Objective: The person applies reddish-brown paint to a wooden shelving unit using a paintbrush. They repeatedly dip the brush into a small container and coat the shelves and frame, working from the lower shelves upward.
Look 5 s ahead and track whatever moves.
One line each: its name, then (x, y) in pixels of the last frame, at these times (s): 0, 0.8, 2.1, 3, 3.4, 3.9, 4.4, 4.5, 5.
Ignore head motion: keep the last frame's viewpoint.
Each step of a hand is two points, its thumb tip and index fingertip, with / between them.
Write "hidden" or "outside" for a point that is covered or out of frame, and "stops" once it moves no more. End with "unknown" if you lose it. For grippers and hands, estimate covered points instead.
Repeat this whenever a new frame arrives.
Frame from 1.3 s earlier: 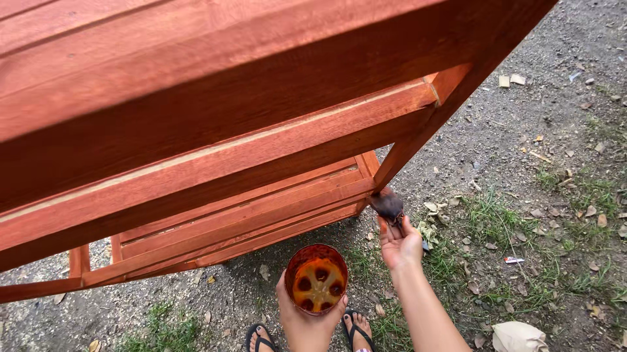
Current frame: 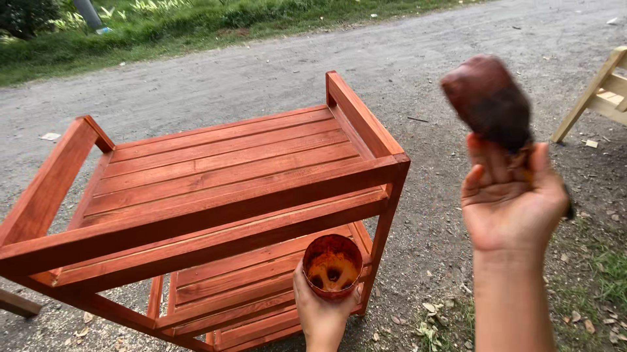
paintbrush with orange and black handle: (511, 137) (450, 157) (345, 297) (357, 289) (356, 298) (373, 274) (377, 287) (375, 285) (389, 292)
small plastic paint container: (332, 266) (319, 255) (296, 305) (312, 341) (307, 329) (312, 322) (300, 333) (298, 335) (270, 347)
left hand: (356, 287)/(306, 255) (344, 274)/(294, 246) (323, 324)/(274, 300) outside/(289, 331) (331, 345)/(287, 320) (336, 340)/(292, 314) (327, 351)/(283, 326) (325, 351)/(279, 327) outside/(252, 341)
right hand: (542, 152)/(515, 145) (451, 149)/(451, 155) (346, 303)/(348, 290) (361, 296)/(364, 287) (358, 303)/(359, 291) (369, 278)/(373, 267) (373, 290)/(378, 278) (372, 286)/(376, 274) (386, 296)/(391, 283)

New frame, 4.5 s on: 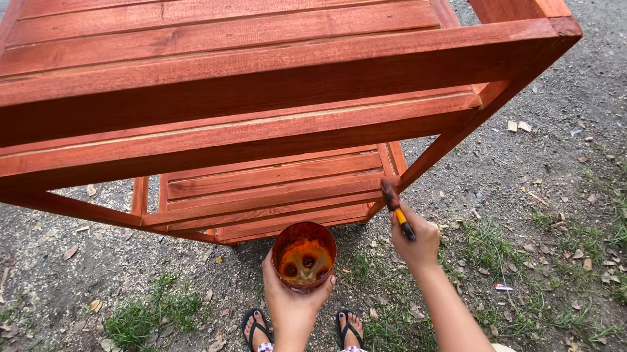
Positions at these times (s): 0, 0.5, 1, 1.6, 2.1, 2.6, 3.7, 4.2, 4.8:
paintbrush with orange and black handle: (397, 209) (409, 218) (286, 210) (190, 215) (214, 227) (202, 221) (357, 230) (175, 249) (265, 232)
small plastic paint container: (304, 256) (271, 265) (176, 300) (81, 289) (82, 284) (79, 267) (128, 244) (102, 277) (148, 266)
left hand: (333, 277)/(283, 244) (303, 282)/(251, 256) (214, 308)/(157, 296) (119, 299)/(55, 288) (117, 295)/(58, 280) (115, 279)/(58, 263) (157, 266)/(109, 237) (135, 294)/(85, 270) (175, 286)/(137, 258)
right hand: (393, 211)/(400, 198) (405, 221)/(414, 209) (274, 215)/(290, 204) (183, 208)/(193, 215) (208, 224)/(212, 222) (197, 225)/(205, 224) (333, 227)/(339, 226) (181, 245)/(181, 236) (265, 230)/(266, 227)

